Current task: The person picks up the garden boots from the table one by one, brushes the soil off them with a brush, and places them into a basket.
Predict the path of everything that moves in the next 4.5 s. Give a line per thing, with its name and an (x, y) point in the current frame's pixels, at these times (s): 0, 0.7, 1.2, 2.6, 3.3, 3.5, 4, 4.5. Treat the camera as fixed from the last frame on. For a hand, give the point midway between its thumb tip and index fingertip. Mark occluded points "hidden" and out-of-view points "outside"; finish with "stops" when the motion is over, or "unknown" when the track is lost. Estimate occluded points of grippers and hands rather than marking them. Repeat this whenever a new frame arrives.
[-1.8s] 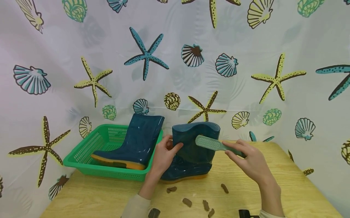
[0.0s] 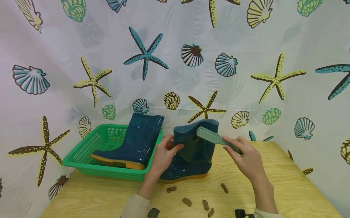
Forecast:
green scrub brush: (218, 139) (218, 148) (220, 143) (216, 151) (217, 145) (217, 149) (224, 144) (226, 142)
left hand: (182, 142) (181, 142) (181, 142) (181, 143) (181, 143) (183, 141) (185, 149) (184, 149)
right hand: (222, 142) (222, 148) (224, 145) (219, 151) (221, 147) (221, 149) (228, 145) (231, 143)

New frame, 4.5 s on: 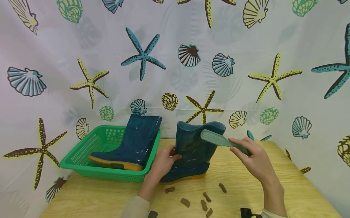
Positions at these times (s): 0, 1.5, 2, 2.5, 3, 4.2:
blue rubber boot with orange sole: (192, 155) (195, 140) (170, 132) (147, 131) (130, 131) (132, 135)
green scrub brush: (224, 142) (243, 135) (238, 135) (238, 135) stops
left hand: (182, 150) (178, 134) (156, 127) (135, 126) (119, 126) (123, 128)
right hand: (228, 143) (247, 138) (241, 138) (241, 139) (240, 139) (237, 138)

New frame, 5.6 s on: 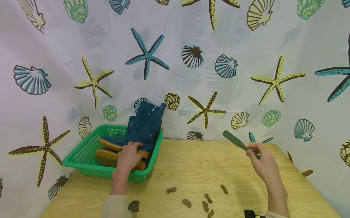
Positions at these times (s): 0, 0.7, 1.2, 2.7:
green scrub brush: (240, 144) (242, 146) (236, 171) (233, 170)
left hand: (147, 147) (153, 141) (155, 142) (161, 146)
right hand: (244, 147) (247, 151) (249, 159) (240, 174)

